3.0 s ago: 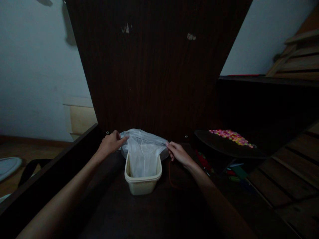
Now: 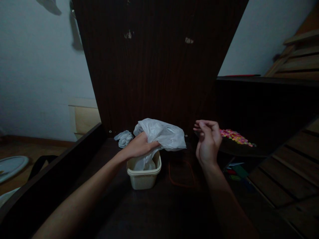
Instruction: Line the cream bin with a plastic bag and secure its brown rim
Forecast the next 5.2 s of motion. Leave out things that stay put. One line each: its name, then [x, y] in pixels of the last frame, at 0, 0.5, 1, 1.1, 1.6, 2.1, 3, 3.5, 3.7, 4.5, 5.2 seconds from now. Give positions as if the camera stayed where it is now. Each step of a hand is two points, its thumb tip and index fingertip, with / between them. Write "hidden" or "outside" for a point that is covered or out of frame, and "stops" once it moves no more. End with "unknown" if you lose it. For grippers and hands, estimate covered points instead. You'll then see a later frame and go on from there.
white plastic bag: [156, 138] [161, 130] [163, 145] [162, 145] [161, 142] [161, 140] [166, 139] [171, 135] [172, 135] [171, 140] [172, 140]
left hand: [161, 142]/[162, 136] [165, 151]/[169, 139] [170, 153]/[166, 135] [170, 154]/[164, 135] [164, 144]/[164, 127] [165, 145]/[166, 127] [162, 145]/[161, 146] [167, 146]/[167, 134] [172, 143]/[170, 137] [172, 143]/[168, 145] [171, 142]/[163, 143]
right hand: [201, 122]/[201, 124] [158, 158]/[141, 135] [173, 142]/[159, 126] [173, 141]/[160, 130] [168, 145]/[157, 122] [168, 141]/[160, 114] [196, 134]/[186, 124] [189, 131]/[188, 124] [188, 133]/[188, 125] [189, 124]/[191, 131] [186, 130]/[194, 123]

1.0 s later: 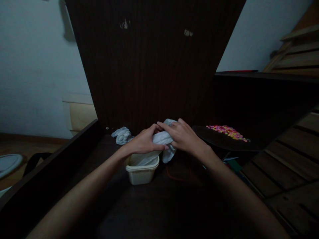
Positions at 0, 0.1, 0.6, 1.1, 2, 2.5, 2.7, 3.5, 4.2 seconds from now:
white plastic bag: [160, 141] [160, 141] [159, 138] [159, 136] [164, 135] [169, 132] [170, 131] [169, 136] [169, 136]
left hand: [168, 149]/[164, 131] [168, 150]/[162, 131] [162, 140]/[162, 123] [162, 141]/[164, 123] [160, 141]/[159, 142] [165, 142]/[165, 130] [170, 139]/[168, 133] [170, 139]/[166, 141] [169, 138]/[161, 139]
right hand: [171, 138]/[157, 122] [171, 137]/[158, 126] [166, 141]/[155, 118] [166, 137]/[158, 110] [194, 131]/[184, 121] [187, 127]/[186, 120] [186, 129]/[186, 121] [187, 120]/[188, 126] [184, 126]/[192, 119]

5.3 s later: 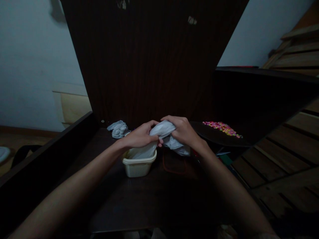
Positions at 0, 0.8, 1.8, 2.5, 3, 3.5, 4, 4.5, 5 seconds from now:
white plastic bag: [159, 135] [158, 133] [158, 130] [166, 150] [159, 143] [157, 149] [151, 149] [149, 144] [140, 143]
left hand: [163, 139]/[164, 128] [162, 138]/[159, 141] [159, 130]/[148, 139] [150, 128]/[146, 133] [178, 159]/[168, 153] [171, 168]/[167, 157] [169, 155]/[167, 163] [148, 156]/[139, 158] [134, 131]/[131, 133]
right hand: [172, 129]/[160, 123] [181, 133]/[175, 134] [164, 138]/[163, 135] [154, 129]/[150, 120] [153, 128]/[153, 120] [151, 133]/[150, 121] [148, 134]/[151, 123] [154, 131]/[154, 123] [141, 143]/[145, 127]

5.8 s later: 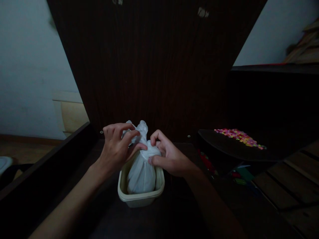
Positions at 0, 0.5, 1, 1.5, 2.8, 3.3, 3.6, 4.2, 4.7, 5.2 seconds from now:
left hand: [144, 142]/[138, 135] [146, 145]/[149, 144] [149, 159]/[151, 156] [149, 158]/[159, 144] [140, 147]/[141, 137] [145, 152]/[140, 138] [146, 160]/[145, 147] [143, 148]/[145, 146] [147, 153]/[149, 157] [145, 156]/[147, 157]
right hand: [149, 163]/[153, 146] [143, 165]/[149, 148] [148, 159]/[147, 145] [151, 164]/[142, 150] [152, 153]/[146, 138] [154, 149]/[147, 144] [155, 150]/[143, 144] [156, 150]/[151, 150] [157, 149]/[152, 141] [151, 148]/[154, 137]

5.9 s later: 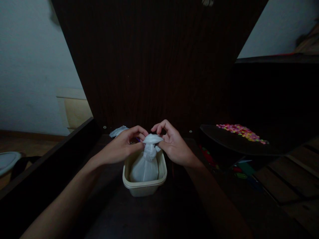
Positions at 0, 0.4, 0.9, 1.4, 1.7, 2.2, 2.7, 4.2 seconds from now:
left hand: [148, 145]/[150, 139] [151, 144]/[151, 141] [149, 151]/[149, 138] [149, 147]/[153, 125] [150, 146]/[151, 134] [150, 150]/[137, 151] [152, 149]/[149, 146] [152, 157]/[152, 151]
right hand: [157, 144]/[159, 135] [155, 152]/[156, 141] [156, 142]/[157, 136] [151, 140]/[150, 141] [145, 150]/[147, 146] [161, 145]/[157, 145] [147, 156]/[149, 147] [161, 137]/[154, 142]

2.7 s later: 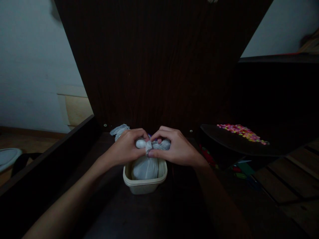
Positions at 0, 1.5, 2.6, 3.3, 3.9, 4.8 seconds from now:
left hand: [153, 148]/[149, 145] [152, 155]/[153, 149] [156, 151]/[159, 141] [157, 146]/[156, 145] [151, 154]/[155, 152] [156, 140]/[147, 153]
right hand: [148, 155]/[150, 145] [162, 136]/[155, 141] [159, 138]/[159, 140] [153, 142]/[148, 136] [163, 137]/[159, 140] [157, 138]/[151, 131]

